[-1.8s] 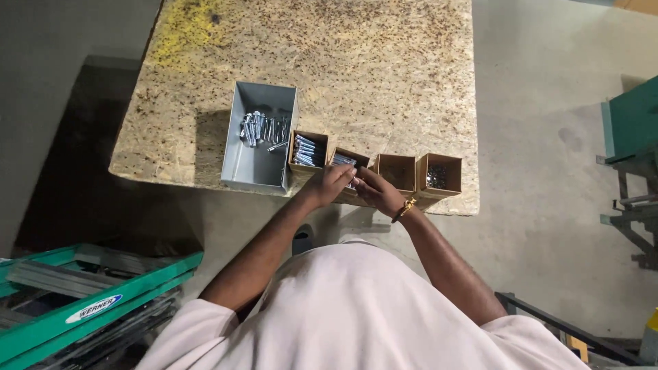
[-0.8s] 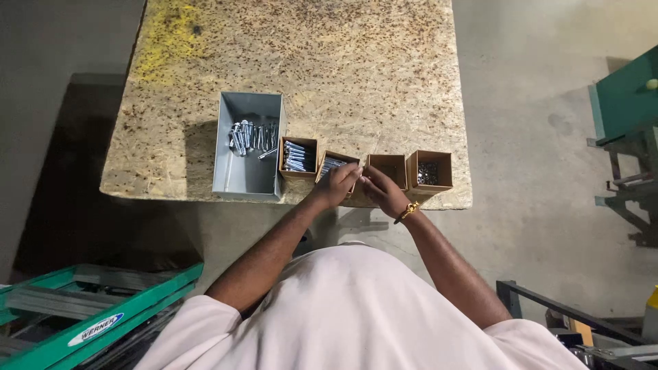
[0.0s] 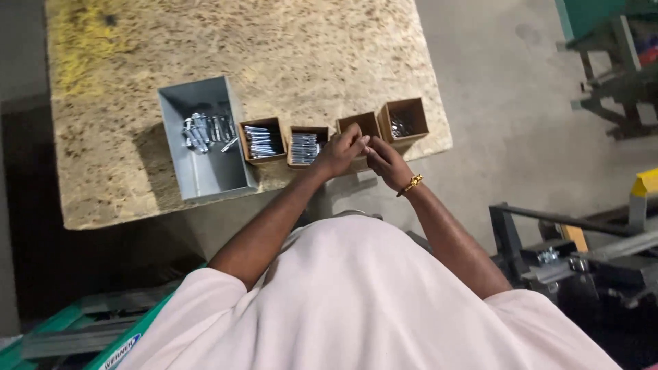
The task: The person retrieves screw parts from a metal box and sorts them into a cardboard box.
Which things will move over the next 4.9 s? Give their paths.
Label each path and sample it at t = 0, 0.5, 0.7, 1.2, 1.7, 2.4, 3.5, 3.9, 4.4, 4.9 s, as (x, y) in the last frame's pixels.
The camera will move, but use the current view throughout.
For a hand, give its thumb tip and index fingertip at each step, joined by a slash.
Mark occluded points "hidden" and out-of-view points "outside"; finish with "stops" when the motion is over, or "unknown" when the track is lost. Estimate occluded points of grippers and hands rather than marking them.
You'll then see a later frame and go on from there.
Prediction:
silver anchor bolt: (366, 149) (393, 136) (402, 131) (426, 119) (420, 121) (421, 120) (382, 134) (353, 145) (317, 159) (294, 154)
left hand: (367, 138)/(358, 145) (422, 118)/(404, 142) (429, 121)/(425, 126) (427, 109)/(422, 118) (420, 112)/(412, 123) (416, 116)/(415, 118) (346, 131)/(335, 133) (302, 139)/(294, 146) (330, 164)/(323, 154) (292, 158)/(290, 152)
right hand: (367, 147)/(365, 152) (405, 139)/(406, 141) (420, 131)/(420, 134) (426, 117)/(424, 116) (412, 123)/(420, 122) (419, 124)/(423, 121) (375, 136)/(378, 134) (380, 129)/(382, 138) (347, 133)/(344, 147) (319, 124)/(310, 134)

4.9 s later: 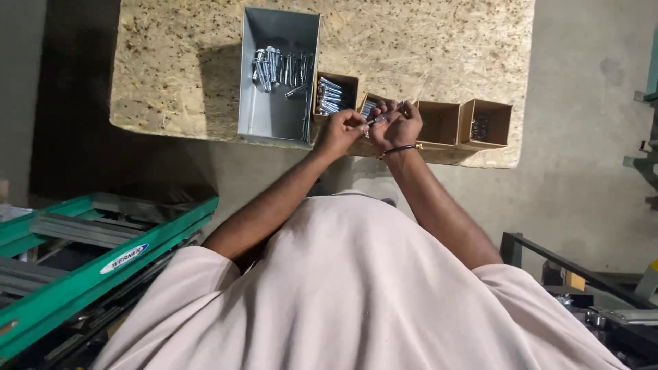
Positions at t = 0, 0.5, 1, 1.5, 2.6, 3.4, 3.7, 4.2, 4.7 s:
silver anchor bolt: (369, 123) (325, 89) (333, 87) hidden hidden hidden hidden hidden hidden
silver anchor bolt: hidden hidden hidden hidden (315, 86) (403, 136) (421, 142) (419, 140) (400, 124)
left hand: (365, 127)/(366, 120) (330, 106)/(328, 102) (359, 113)/(358, 106) (276, 87)/(274, 82) (319, 94)/(318, 81) (405, 144)/(411, 133) (418, 138)/(419, 137) (419, 136)/(425, 136) (406, 117)/(395, 129)
right hand: (408, 100)/(395, 108) (409, 101)/(405, 106) (371, 129)/(372, 130) (360, 129)/(356, 125) (358, 132)/(359, 119) (400, 142)/(406, 134) (418, 145)/(419, 142) (419, 146)/(420, 148) (392, 135)/(393, 134)

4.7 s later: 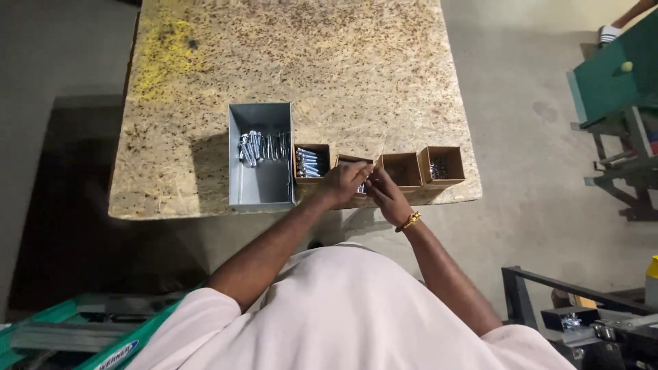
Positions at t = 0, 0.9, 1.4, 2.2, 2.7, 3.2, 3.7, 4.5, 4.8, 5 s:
silver anchor bolt: (370, 175) (359, 173) (400, 185) (475, 181) (450, 176) (429, 168) (377, 179) (309, 161) (312, 154) (314, 160)
left hand: (373, 167)/(367, 179) (356, 163)/(352, 179) (399, 173)/(394, 182) (461, 168)/(446, 166) (395, 147)/(385, 141) (392, 183)/(391, 180) (376, 183)/(369, 178) (312, 168)/(312, 167) stops
right hand: (366, 184)/(367, 184) (356, 179)/(359, 175) (394, 186)/(401, 180) (466, 183)/(472, 172) (442, 179)/(445, 170) (423, 154)/(426, 165) (400, 158)/(394, 168) (368, 181)/(366, 174) (380, 170)/(379, 173) (352, 175)/(353, 175)

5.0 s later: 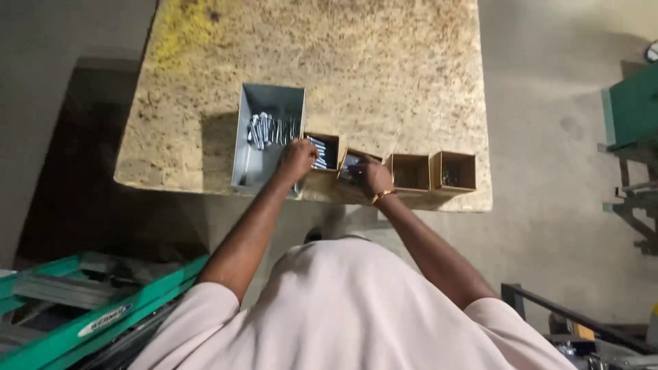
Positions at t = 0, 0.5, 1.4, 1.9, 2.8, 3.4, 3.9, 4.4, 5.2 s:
silver anchor bolt: hidden hidden hidden (284, 150) (371, 202) (385, 177) (383, 184) (391, 183) (392, 196)
left hand: (312, 159)/(315, 160) (273, 142)/(273, 140) (259, 137)/(259, 118) (296, 162)/(292, 148) (369, 204)/(366, 196) (374, 172)/(372, 181) (376, 170)/(370, 184) (382, 178)/(379, 185) (389, 173)/(382, 198)
right hand: (352, 169)/(353, 168) (345, 176)/(345, 166) (351, 173)/(348, 169) (355, 177)/(356, 168) (373, 208)/(374, 203) (381, 185)/(375, 170) (380, 196)/(375, 179) (384, 195)/(379, 174) (386, 207)/(390, 191)

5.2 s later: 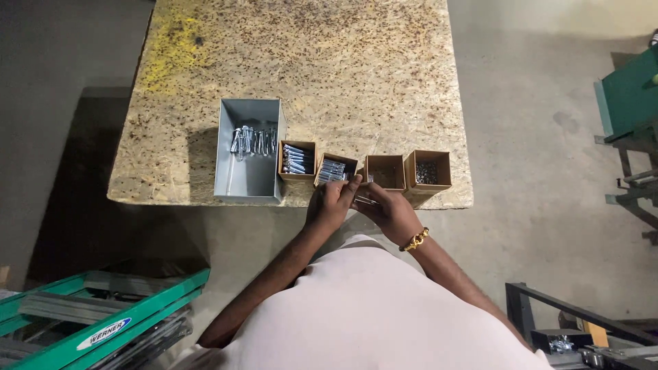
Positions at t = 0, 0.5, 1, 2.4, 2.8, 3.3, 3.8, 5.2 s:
silver anchor bolt: (362, 198) (382, 206) (450, 206) (368, 176) (344, 185) (320, 184) (300, 156) hidden
silver metal sleeve: hidden hidden hidden (382, 165) (359, 179) (344, 175) (355, 178) hidden
left hand: (357, 177)/(354, 201) (379, 172)/(367, 198) (435, 172)/(411, 177) (365, 188)/(356, 178) (342, 189)/(338, 181) (321, 190)/(320, 178) (296, 162)/(300, 162) (263, 137)/(265, 135)
right hand: (358, 209)/(360, 194) (369, 216)/(369, 196) (438, 206)/(443, 196) (386, 155)/(377, 171) (368, 167)/(357, 178) (355, 163)/(345, 173) (354, 186)/(351, 175) (335, 212)/(336, 203)

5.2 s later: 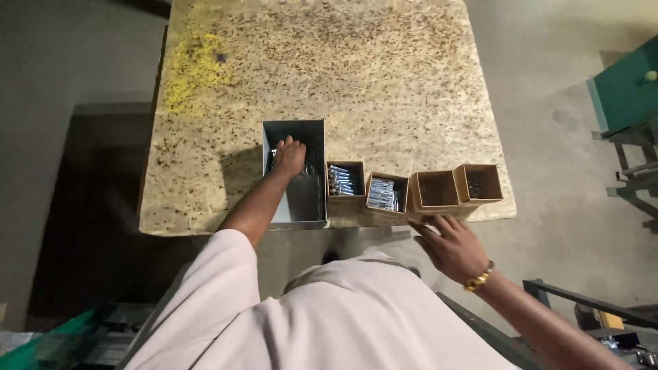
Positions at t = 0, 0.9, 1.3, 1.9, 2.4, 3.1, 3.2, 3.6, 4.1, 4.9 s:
silver anchor bolt: hidden (393, 203) (420, 218) (440, 223) (446, 215) (456, 216) (456, 215) (455, 209) (446, 214) (463, 217)
left hand: (301, 157)/(302, 154) (383, 200)/(385, 194) (417, 214)/(411, 209) (443, 210)/(439, 206) (446, 208)/(441, 201) (460, 204)/(455, 205) (462, 205)/(453, 209) (459, 205)/(456, 201) (457, 206)/(449, 202) (462, 210)/(463, 208)
right hand: (415, 239)/(415, 229) (396, 210)/(389, 211) (422, 218)/(420, 231) (439, 212)/(427, 216) (446, 203)/(439, 209) (450, 202)/(443, 208) (450, 204)/(445, 214) (451, 198)/(438, 203) (438, 206)/(429, 213) (459, 209)/(458, 215)

